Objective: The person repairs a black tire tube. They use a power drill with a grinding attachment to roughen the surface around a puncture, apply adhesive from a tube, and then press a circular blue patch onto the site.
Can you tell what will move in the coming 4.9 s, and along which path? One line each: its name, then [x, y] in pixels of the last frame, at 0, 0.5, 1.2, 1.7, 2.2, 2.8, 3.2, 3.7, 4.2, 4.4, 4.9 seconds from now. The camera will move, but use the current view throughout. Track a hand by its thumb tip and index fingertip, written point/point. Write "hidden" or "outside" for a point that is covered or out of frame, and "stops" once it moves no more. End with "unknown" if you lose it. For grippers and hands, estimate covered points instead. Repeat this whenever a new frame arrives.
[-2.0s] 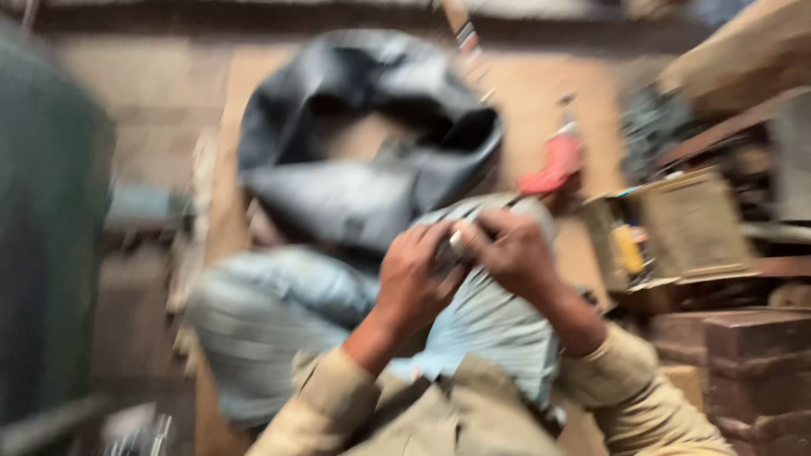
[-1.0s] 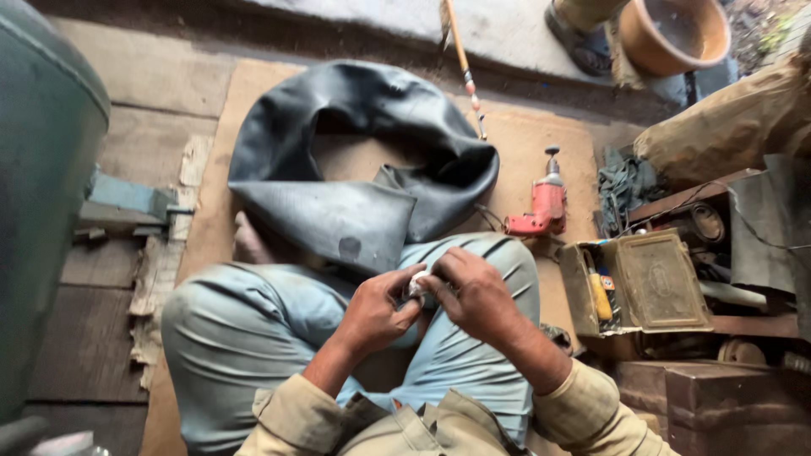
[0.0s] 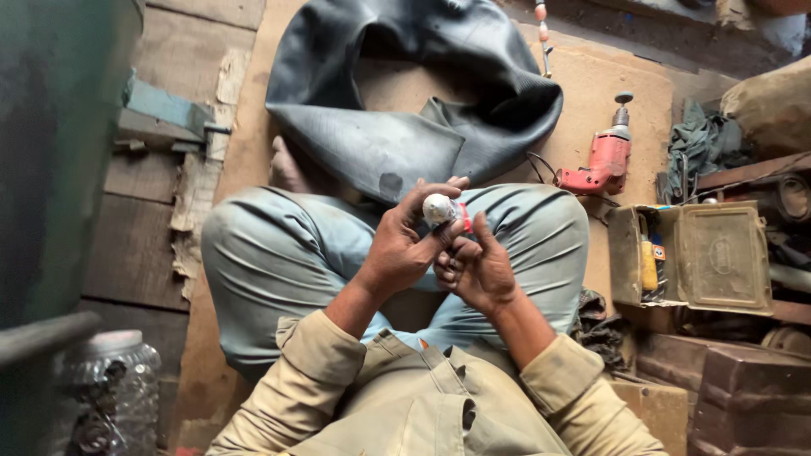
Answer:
red and white adhesive tube: [446, 213] [472, 163] [432, 144] [427, 141] [429, 144] [424, 132] [474, 130] [383, 211] [401, 210] [402, 212] [405, 215]
black rubber tire tube: [399, 133] [399, 133] [385, 119] [379, 115] [380, 116] [387, 115] [393, 122] stops
left hand: [462, 229]/[459, 197] [378, 205]/[363, 189] [370, 171]/[380, 175] [369, 173]/[380, 178] [369, 173]/[380, 177] [372, 173]/[383, 178] [381, 186]/[382, 178] [407, 211]/[395, 187] [411, 218]/[402, 191] [412, 221]/[404, 192] [414, 225]/[408, 196]
right hand: [485, 220]/[448, 247] [507, 151]/[495, 169] [454, 123]/[450, 137] [449, 120]/[446, 131] [447, 123]/[447, 135] [445, 110]/[442, 128] [501, 125]/[482, 155] [423, 248]/[421, 245] [435, 213]/[424, 200] [425, 214]/[424, 197] [418, 221]/[412, 205]

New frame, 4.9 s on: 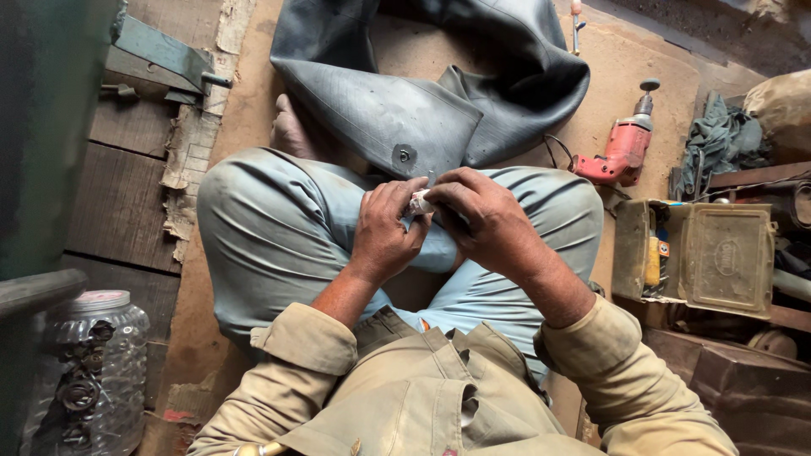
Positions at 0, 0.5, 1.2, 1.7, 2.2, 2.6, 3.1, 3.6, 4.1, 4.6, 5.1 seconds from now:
red and white adhesive tube: [419, 203] [421, 210] [426, 204] [555, 94] [458, 122] [449, 120] [458, 121] [457, 125] [453, 125] [453, 115] [466, 98]
left hand: [429, 213]/[424, 182] [429, 220]/[432, 186] [431, 217]/[430, 182] [382, 159]/[395, 158] [383, 142]/[401, 145] [387, 141]/[402, 148] [400, 155]/[398, 160] stops
right hand: [435, 212]/[430, 195] [425, 203]/[458, 208] [421, 213]/[448, 210] [530, 152]/[535, 114] [434, 142]/[440, 121] [423, 142]/[429, 127] [427, 143]/[434, 127] [429, 143]/[434, 127] [426, 148]/[432, 128] [429, 142]/[435, 125] [425, 138]/[432, 125]

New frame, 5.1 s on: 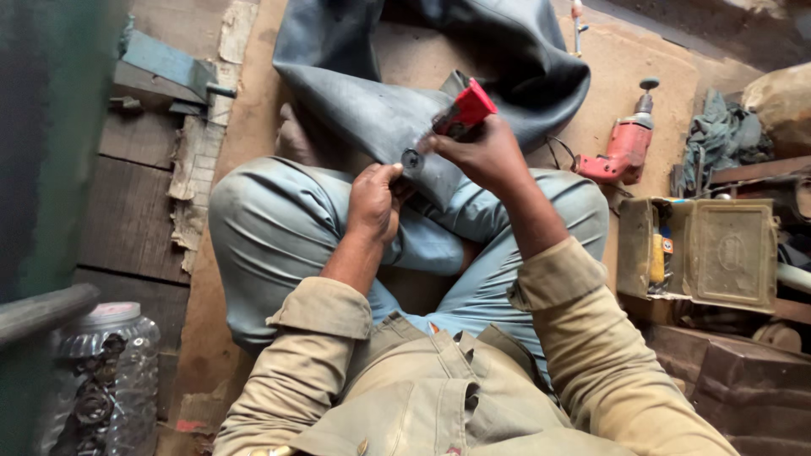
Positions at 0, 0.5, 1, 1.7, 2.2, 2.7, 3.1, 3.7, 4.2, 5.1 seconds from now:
red and white adhesive tube: [461, 111] [455, 131] [456, 133] [456, 132] [451, 137] [451, 125] [453, 133] [455, 128] [454, 133] [703, 151]
right hand: [422, 150]/[429, 138] [427, 160]/[432, 145] [428, 162]/[431, 143] [425, 156]/[432, 141] [426, 161]/[433, 147] [426, 150]/[432, 138] [425, 158]/[432, 147] [428, 154]/[436, 145] [431, 156]/[441, 145] [675, 161]/[641, 162]

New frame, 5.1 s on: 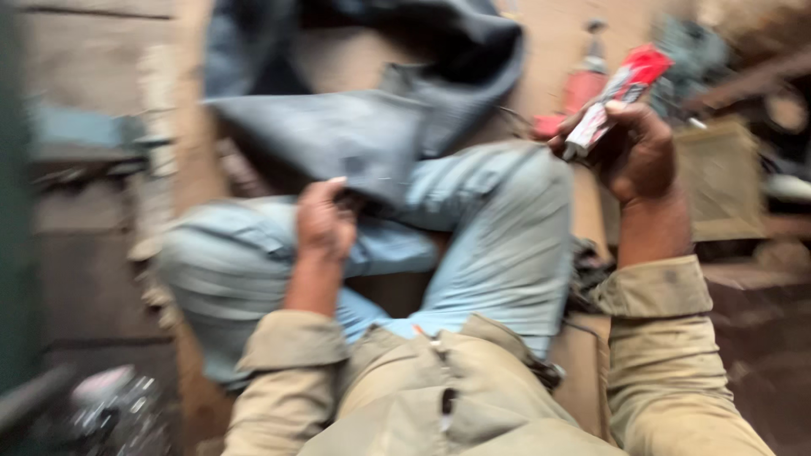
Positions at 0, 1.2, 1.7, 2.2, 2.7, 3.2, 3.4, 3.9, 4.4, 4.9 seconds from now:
red and white adhesive tube: [617, 99] [693, 189] [684, 191] stops
round blue patch: hidden hidden hidden hidden [679, 182] [689, 195] [691, 203] [684, 204] [689, 222] [691, 212]
left hand: [336, 176]/[333, 177] [339, 161]/[339, 141] [332, 165]/[335, 148] [335, 161]/[334, 146] [335, 160]/[340, 144] [335, 160]/[340, 149] [334, 159]/[341, 151] [332, 160]/[339, 152] [334, 160]/[340, 151] [329, 164]/[333, 157]
right hand: [611, 109]/[579, 116] [704, 206]/[742, 199] [662, 183]/[660, 180] [668, 192]/[665, 193] [686, 186]/[688, 191] [697, 197]/[693, 194] [701, 198]/[694, 192] [690, 201]/[687, 190] [694, 212]/[687, 183] [692, 212]/[694, 179]

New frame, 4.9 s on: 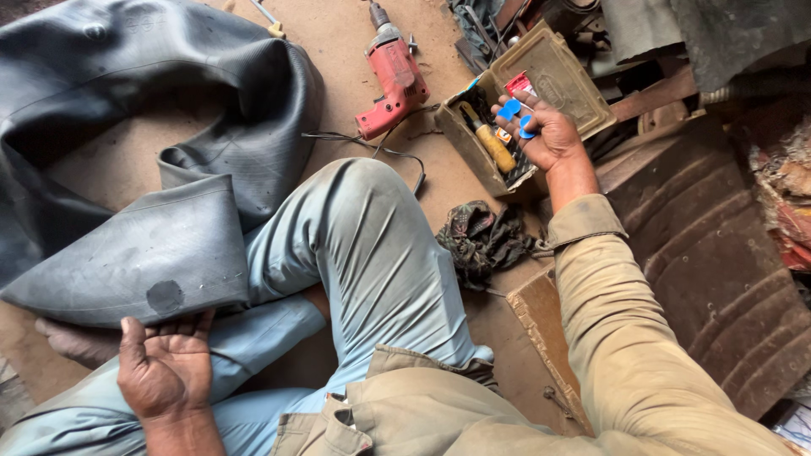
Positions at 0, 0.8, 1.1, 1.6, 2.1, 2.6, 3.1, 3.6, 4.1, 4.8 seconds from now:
round blue patch: [527, 128] [515, 110] [446, 142] [349, 198] [305, 255] [257, 316] [251, 319] stops
pair of round blue patches: [509, 110] [527, 128] [465, 158] [379, 219] stops
left hand: [122, 320]/[146, 292] [124, 321]/[151, 285] [121, 323]/[149, 289] [120, 326]/[150, 289] [156, 327]/[178, 305] [234, 321]/[249, 314] [244, 328]/[253, 319] [249, 325]/[257, 319] stops
right hand: [528, 127]/[515, 96] [524, 112]/[515, 94] [460, 136]/[443, 126] [412, 174]/[387, 169] [345, 206]/[347, 189] [275, 306]/[269, 298] [255, 307]/[250, 305] [259, 306]/[253, 304] [255, 310]/[253, 299] [258, 315]/[261, 314]

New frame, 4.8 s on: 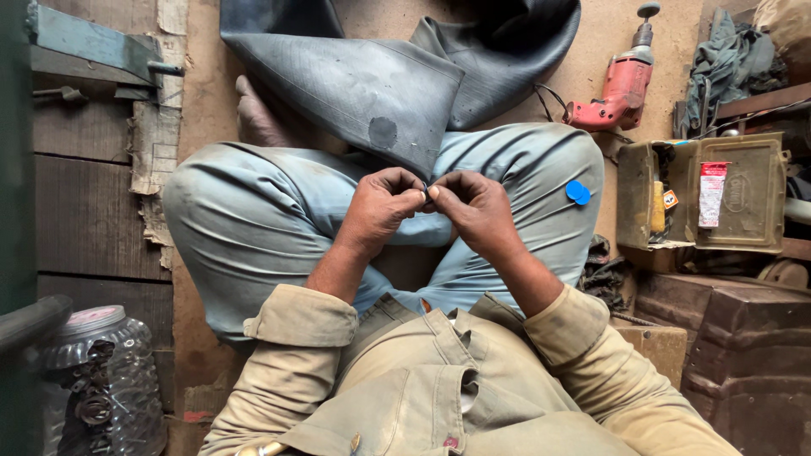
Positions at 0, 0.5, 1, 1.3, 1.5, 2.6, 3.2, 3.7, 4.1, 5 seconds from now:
round blue patch: [426, 193] [424, 185] [423, 184] [421, 185] [427, 184] [443, 193] [439, 196] [433, 195] [438, 198] [441, 191]
left hand: [420, 193]/[423, 193] [418, 190]/[419, 186] [416, 191]/[416, 189] [413, 189]/[414, 189] [417, 193]/[417, 192] [426, 189]/[426, 168] [431, 198]/[429, 161] [429, 190]/[423, 159] [431, 198]/[430, 162] [423, 194]/[431, 185]
right hand: [434, 191]/[431, 192] [439, 188]/[433, 182] [440, 168]/[436, 170] [554, 267]/[528, 245] [784, 19]/outside [456, 194]/[449, 171] [451, 191]/[446, 183] [447, 191]/[434, 191] [447, 191]/[442, 194] [452, 183]/[446, 179]

